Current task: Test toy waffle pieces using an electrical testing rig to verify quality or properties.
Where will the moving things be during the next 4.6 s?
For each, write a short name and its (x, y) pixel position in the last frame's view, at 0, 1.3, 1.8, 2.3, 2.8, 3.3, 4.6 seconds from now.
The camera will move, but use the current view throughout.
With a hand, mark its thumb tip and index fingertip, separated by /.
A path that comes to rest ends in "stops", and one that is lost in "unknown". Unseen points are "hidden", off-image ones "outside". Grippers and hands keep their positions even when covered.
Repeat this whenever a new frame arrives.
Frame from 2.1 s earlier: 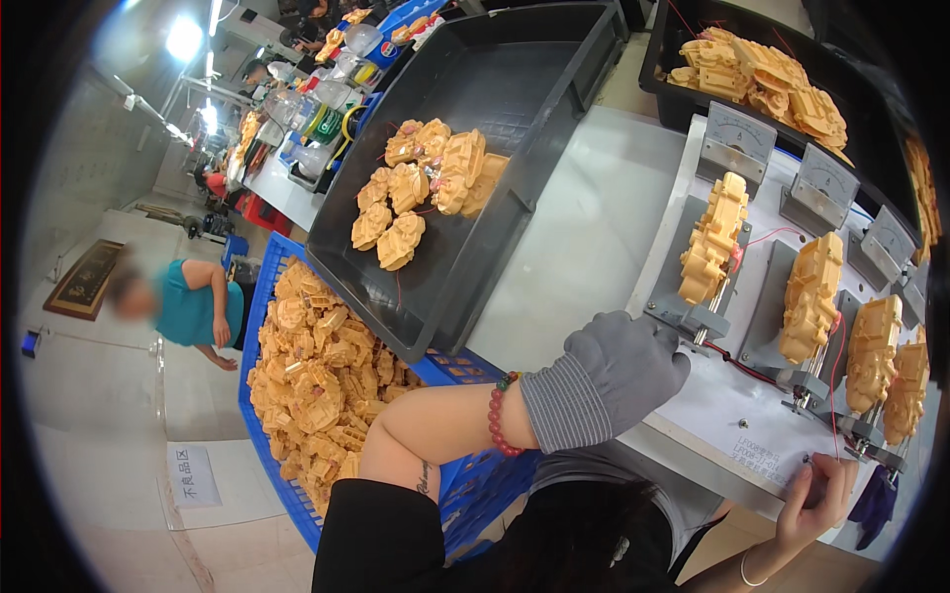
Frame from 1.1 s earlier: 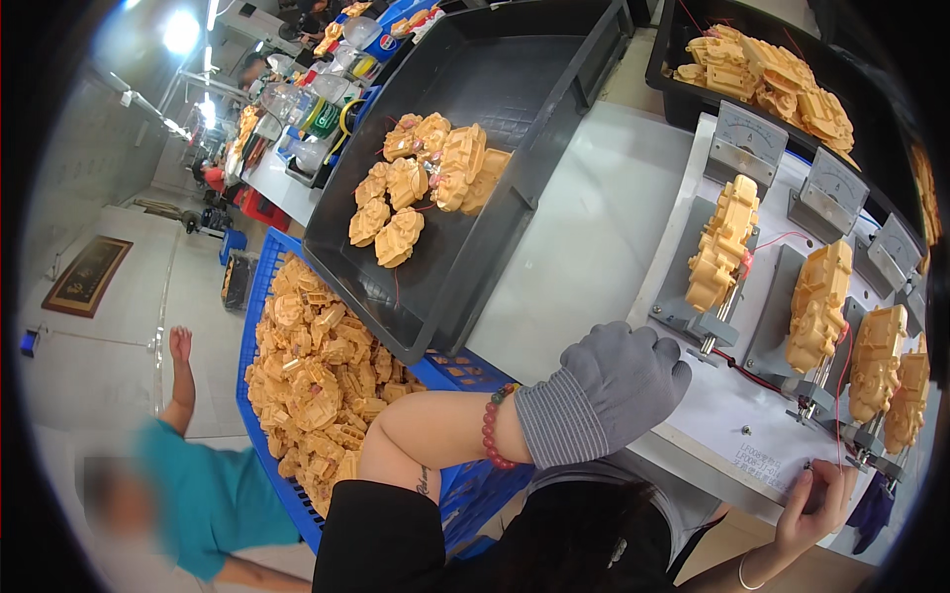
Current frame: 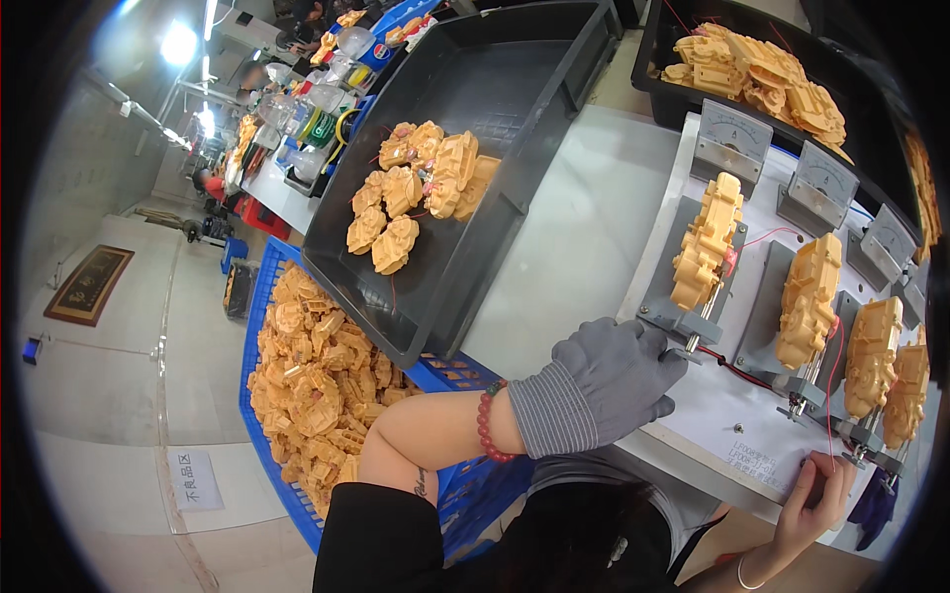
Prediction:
left hand: (660, 408)/(656, 370) (659, 403)/(657, 371) (654, 403)/(639, 372) stops
right hand: (814, 464)/(816, 460) (801, 474)/(805, 472) (794, 462)/(797, 465) (838, 481)/(839, 487) (838, 488)/(836, 496) (839, 490)/(837, 498) (836, 484)/(839, 485)

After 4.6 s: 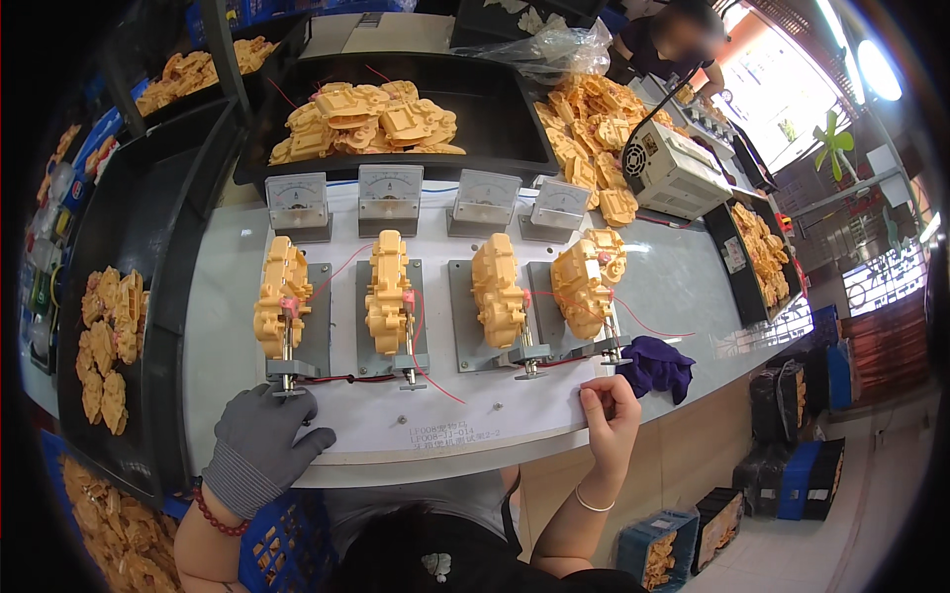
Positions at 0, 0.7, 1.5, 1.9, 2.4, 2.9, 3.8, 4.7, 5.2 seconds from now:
yellow plastic gearbox piece: (580, 289) (580, 289) (580, 289) (580, 289) (580, 289) (580, 289) (121, 275) (121, 302) (122, 318)
yellow plastic gearbox piece: (497, 289) (497, 289) (497, 289) (497, 289) (497, 289) (497, 289) (497, 289) (515, 254) hidden
left hand: (329, 437)/(303, 420) (333, 436)/(306, 419) (331, 437)/(306, 420) (331, 438)/(306, 422) (332, 432)/(306, 417) (468, 447)/(480, 418) (119, 253)/(125, 235) (509, 241)/(552, 225) (400, 88)/(383, 47)
right hand: (582, 392)/(586, 390) (583, 393)/(587, 392) (581, 392)/(584, 392) (581, 391)/(585, 393) (584, 386)/(588, 395) (578, 383)/(612, 366) (573, 379)/(616, 353) (499, 402)/(521, 382) (494, 410)/(529, 390)

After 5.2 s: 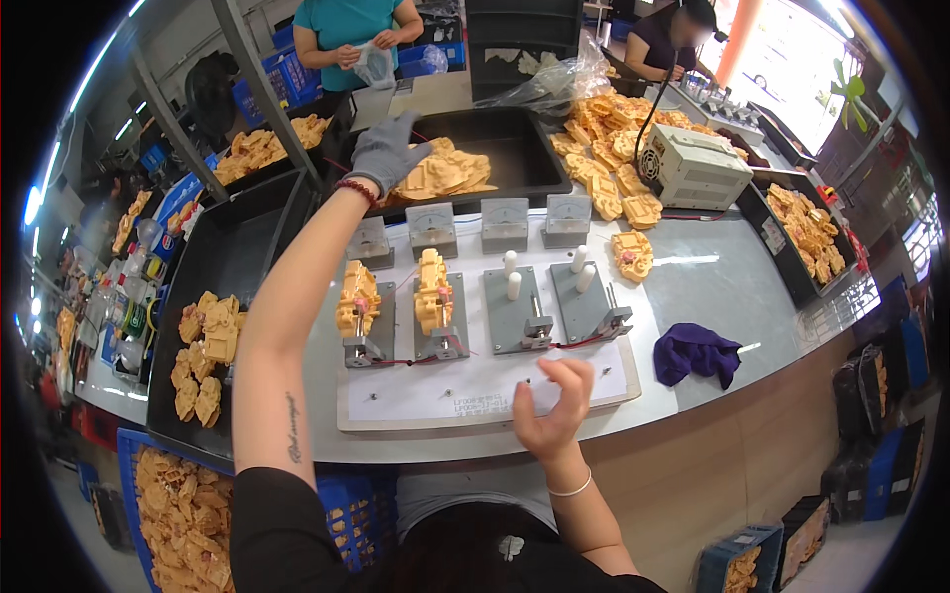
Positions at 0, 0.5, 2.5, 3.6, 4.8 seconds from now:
yellow plastic gearbox piece: hidden hidden hidden (234, 475) (429, 250)
left hand: (431, 147)/(412, 116) (459, 300)/(443, 292) (294, 491)/(280, 492) (251, 496)/(207, 485) (419, 283)/(432, 268)
right hand: (524, 383)/(544, 358) (440, 400)/(448, 373) (383, 401)/(381, 332) (389, 420)/(372, 359) (445, 389)/(448, 347)

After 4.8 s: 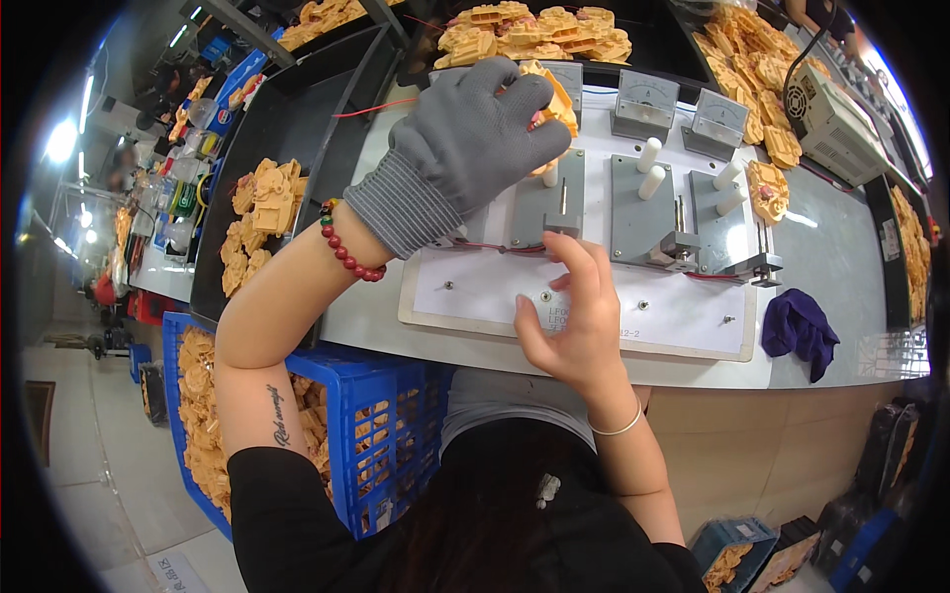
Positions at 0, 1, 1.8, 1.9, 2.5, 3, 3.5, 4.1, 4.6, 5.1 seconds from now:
yellow plastic gearbox piece: (546, 111) (542, 171) stops
yellow plastic gearbox piece: hidden hidden (250, 370) (251, 377) (276, 343) (612, 91) (640, 180) (647, 188) stops
left hand: (526, 151)/(547, 135) (234, 365)/(245, 365) (267, 371)/(246, 380) (265, 381)/(245, 384) (271, 375)/(236, 346) (606, 23)/(586, 1) (659, 145)/(641, 129) (347, 408)/(341, 402) (309, 393)/(292, 392) (337, 354)/(339, 358)
right hand: (538, 293)/(553, 241) (667, 285)/(714, 251) (693, 302)/(719, 260) (693, 304)/(721, 258) (687, 313)/(706, 273) (647, 313)/(660, 282) (643, 321)/(656, 285) (686, 311)/(691, 302) (761, 267)/(800, 248) (778, 285)/(795, 272)

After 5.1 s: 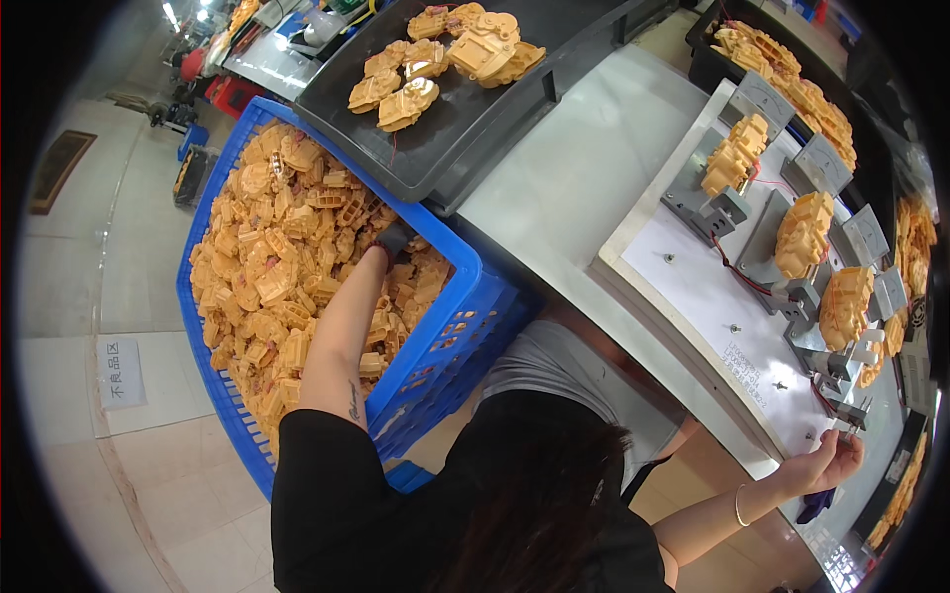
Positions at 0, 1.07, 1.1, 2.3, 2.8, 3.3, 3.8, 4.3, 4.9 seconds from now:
yellow plastic gearbox piece: hidden (639, 93) (663, 95) (862, 358) (869, 361) stops
left hand: (416, 228)/(413, 233) (605, 51)/(632, 54) (619, 45)/(650, 54) (874, 386)/(881, 337) (790, 470)/(819, 450) (692, 329)/(707, 313) (700, 337)/(712, 323) (706, 343)/(727, 329) (706, 336)/(720, 324)
right hand: (838, 435)/(853, 435) (821, 426)/(843, 423) (820, 423)/(842, 420) (817, 419)/(838, 421) (808, 432)/(832, 435) (790, 433)/(794, 438) (775, 395)/(784, 391) (765, 394)/(773, 394) (772, 398)/(778, 397)

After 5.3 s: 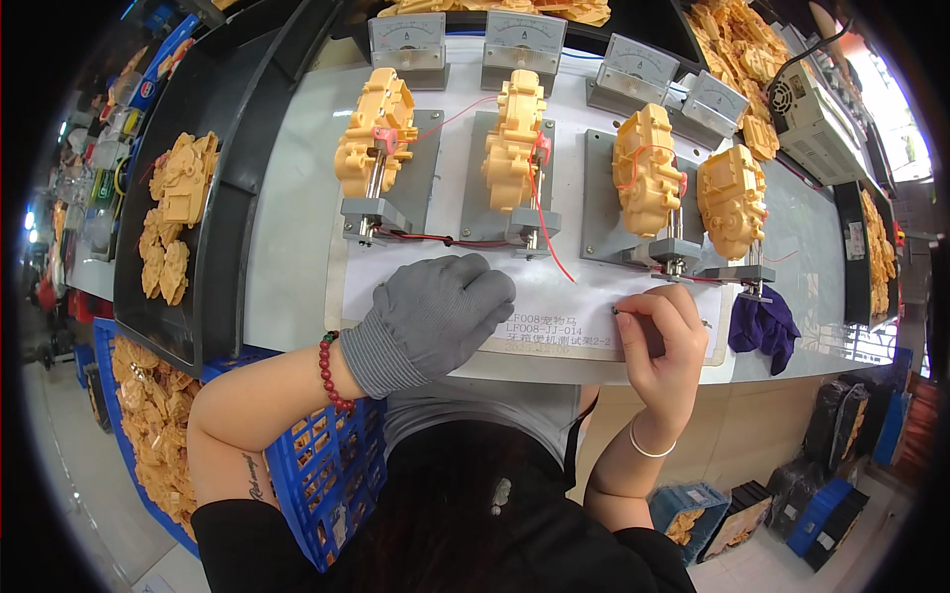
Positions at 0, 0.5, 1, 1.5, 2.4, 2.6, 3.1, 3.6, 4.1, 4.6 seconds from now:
right hand: (624, 316)/(630, 309) (630, 309)/(637, 303) (706, 315)/(713, 322) (623, 331)/(633, 322) (700, 321)/(712, 317) (681, 353)/(696, 345) (613, 306)/(621, 306) (603, 301)/(614, 306) stops

